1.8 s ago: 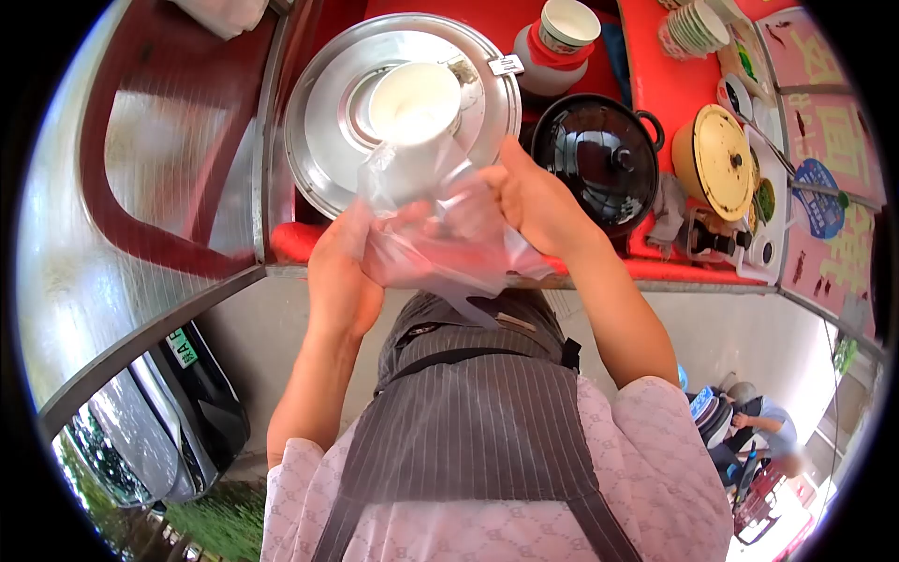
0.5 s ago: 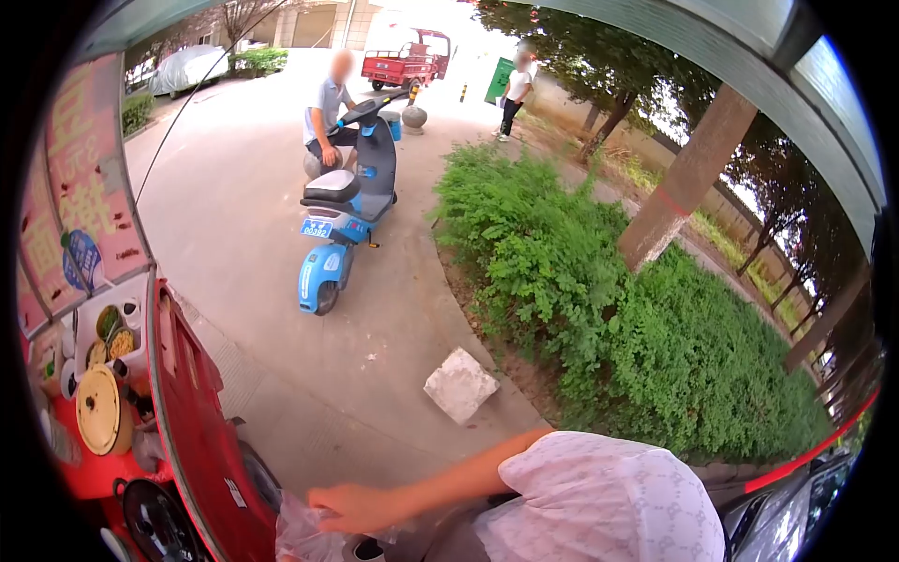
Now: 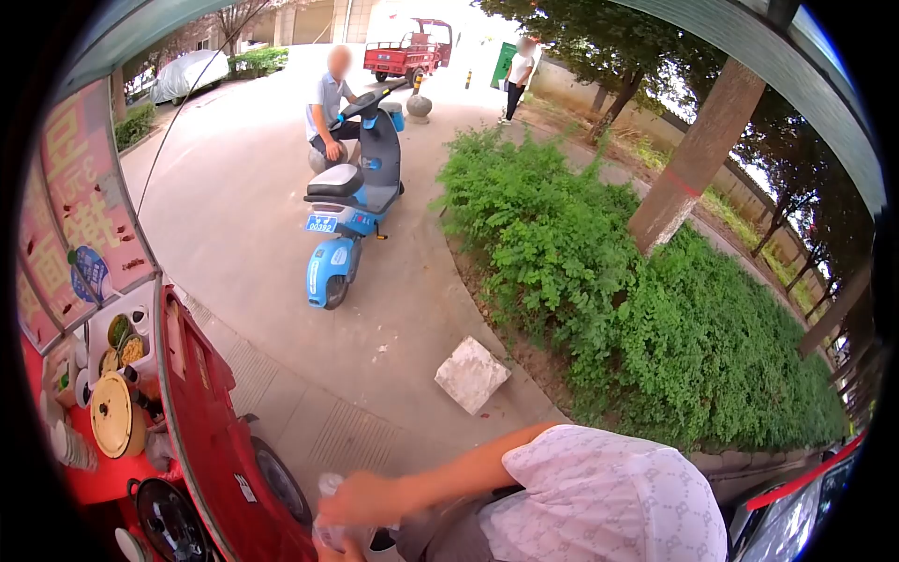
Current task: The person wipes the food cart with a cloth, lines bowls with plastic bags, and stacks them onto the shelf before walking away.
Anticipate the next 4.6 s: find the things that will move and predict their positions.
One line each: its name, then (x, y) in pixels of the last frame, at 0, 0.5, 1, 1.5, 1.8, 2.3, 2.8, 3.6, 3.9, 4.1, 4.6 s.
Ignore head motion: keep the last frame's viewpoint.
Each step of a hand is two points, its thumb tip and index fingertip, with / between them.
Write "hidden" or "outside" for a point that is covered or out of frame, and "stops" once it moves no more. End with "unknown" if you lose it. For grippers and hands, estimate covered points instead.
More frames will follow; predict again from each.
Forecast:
clear plastic bag: (332, 517) (346, 531) outside outside hidden hidden hidden outside outside hidden outside
left hand: (344, 532)/(318, 523) (345, 561)/(337, 537) outside unknown
right hand: (329, 528)/(340, 512) (347, 499)/(337, 486) (352, 545)/(345, 540) outside unknown

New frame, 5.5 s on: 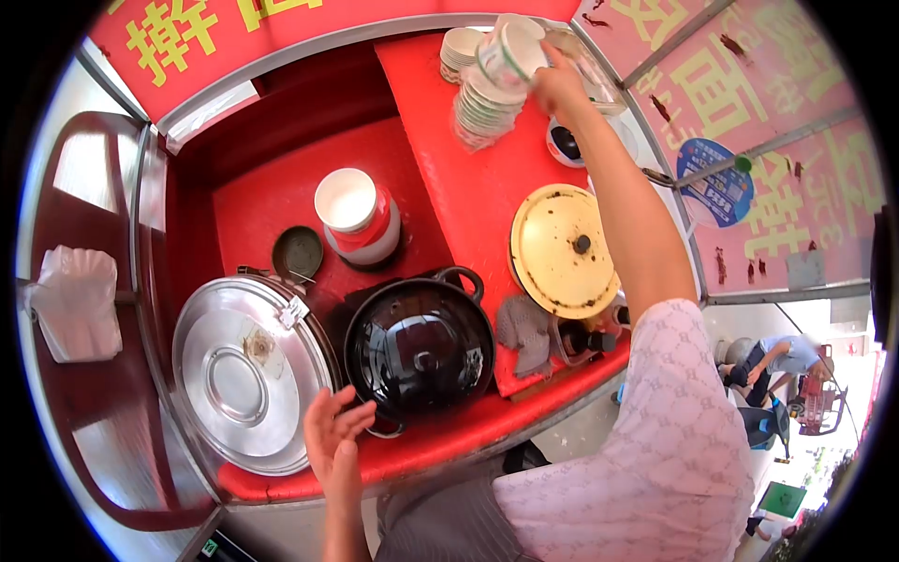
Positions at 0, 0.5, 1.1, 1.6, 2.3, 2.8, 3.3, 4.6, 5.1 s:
green and white paper bowl: (514, 53) (489, 79) (497, 81) stops
green and white paper bowl: (346, 200) (346, 200) (346, 200) (351, 197) (247, 370) (232, 395) (232, 395) (232, 395) (234, 386)
clear plastic bag: (511, 59) (488, 82) (497, 84) (497, 84) (497, 84) hidden hidden hidden hidden
clear plastic bag: hidden hidden hidden hidden (286, 476) (270, 508) (300, 518) (197, 412) (241, 384)
left hand: (346, 443)/(319, 387) (207, 387)/(203, 374) (97, 351)/(84, 342) (91, 335)/(86, 333) (278, 496)/(294, 501) (219, 499)/(239, 486) (264, 505)/(272, 497) (191, 426)/(176, 398) (234, 413)/(222, 366)
right hand: (538, 77)/(541, 46) (516, 80)/(505, 53) (388, 150)/(416, 148) (373, 188)/(384, 181) (266, 361)/(286, 368) (307, 522)/(302, 506) (323, 521)/(331, 516) (197, 408)/(188, 387) (258, 380)/(241, 327)

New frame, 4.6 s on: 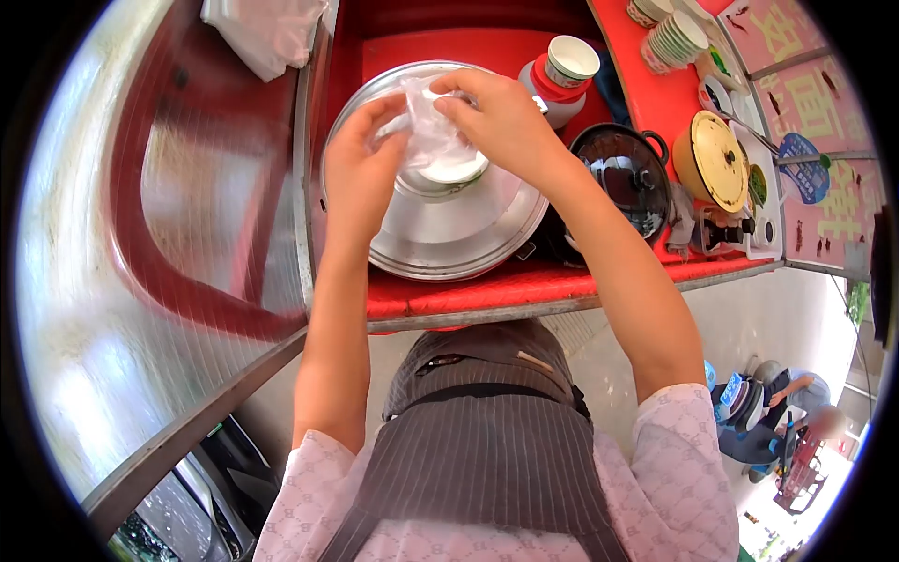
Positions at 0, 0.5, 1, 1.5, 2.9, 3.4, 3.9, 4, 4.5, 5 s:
green and white paper bowl: (447, 152) (460, 139) (512, 177) (482, 206) (595, 199) (714, 30) (680, 23) (675, 24) (683, 22) (691, 27)
clear plastic bag: (433, 126) (456, 148) (511, 185) (477, 212) (585, 202) (703, 35) (676, 28) (673, 28) (681, 26) (689, 30)
left hand: (405, 145)/(406, 104) (438, 173)/(437, 123) (460, 206)/(462, 178) (450, 250)/(452, 195) (586, 202)/(555, 175) (653, 172)/(590, 125) (467, 81)/(468, 76) (401, 28)/(400, 26) (241, 50)/(243, 17) (263, 39)/(256, 40)
right hand: (450, 114)/(438, 94) (482, 147)/(484, 93) (524, 189)/(509, 164) (526, 246)/(517, 209) (641, 218)/(645, 189) (728, 51)/(733, 33) (703, 32)/(694, 14) (698, 31)/(690, 16) (686, 19)/(694, 8) (587, 63)/(594, 71)

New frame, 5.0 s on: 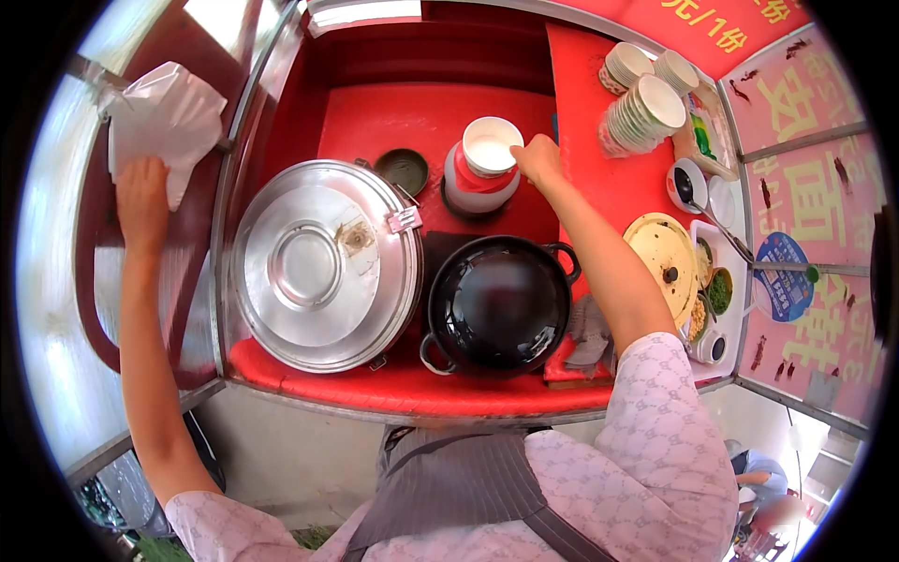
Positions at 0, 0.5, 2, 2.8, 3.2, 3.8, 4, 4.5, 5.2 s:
green and white paper bowl: (492, 145) (481, 133) (301, 281) (301, 281) (301, 281) (307, 275) (320, 267) (333, 314) (260, 340)
clear plastic bag: hidden (381, 377) (334, 388) (301, 404) (259, 373) (282, 271) (306, 272) (318, 327) (271, 368)
left hand: (165, 171)/(160, 173) (378, 412)/(368, 408) (290, 383)/(302, 388) (278, 387)/(272, 360) (230, 362)/(248, 340) (258, 282)/(259, 235) (277, 295)/(284, 237) (279, 335)/(280, 309) (213, 366)/(259, 329)
right hand: (512, 151)/(525, 158) (510, 145)/(517, 147) (375, 421)/(381, 423) (306, 434)/(323, 439) (314, 420)/(280, 395) (312, 264)/(305, 221) (339, 272)/(339, 224) (322, 350)/(325, 314) (311, 400)/(318, 367)

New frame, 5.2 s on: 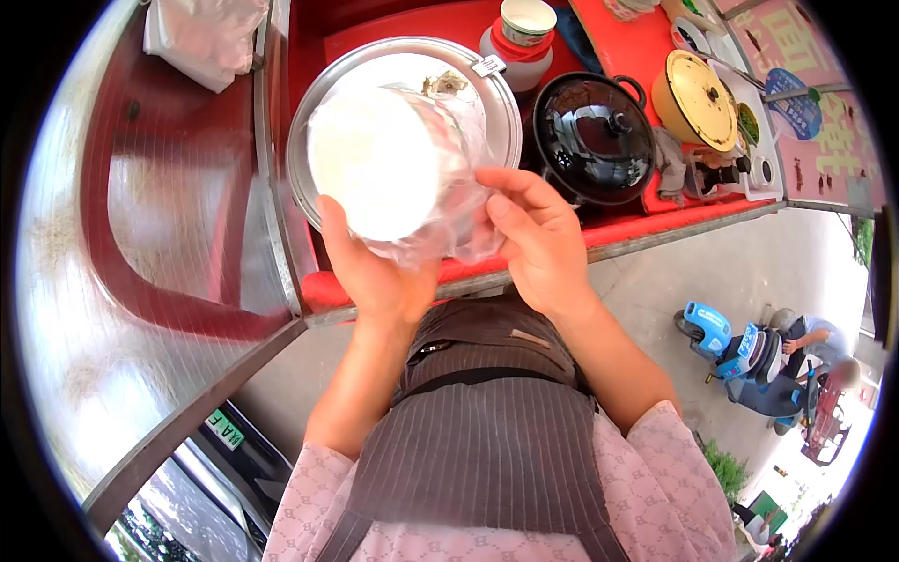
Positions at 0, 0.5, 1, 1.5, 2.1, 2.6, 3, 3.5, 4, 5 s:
green and white paper bowl: (386, 166) (449, 230) (501, 216) (517, 214) (578, 116) outside outside outside outside outside
clear plastic bag: (419, 183) (453, 231) (497, 215) (517, 211) (589, 105) outside outside outside outside outside
stack of plastic-lined paper bowls: (632, 7) (632, 7) (632, 7) (632, 7) (632, 7) (632, 7) (632, 7) outside outside outside
left hand: (325, 197)/(386, 145) (366, 218)/(428, 186) (456, 238)/(464, 197) (494, 235)/(482, 185) (583, 113)/(540, 98) (606, 96)/(537, 82) (601, 88)/(546, 81) (620, 103)/(585, 101) (635, 99)/(601, 97) (671, 145)/(644, 129)
right hand: (491, 202)/(479, 172) (525, 190)/(512, 165) (475, 242)/(464, 218) (490, 213)/(480, 206) (616, 123)/(623, 95) outside outside outside outside outside

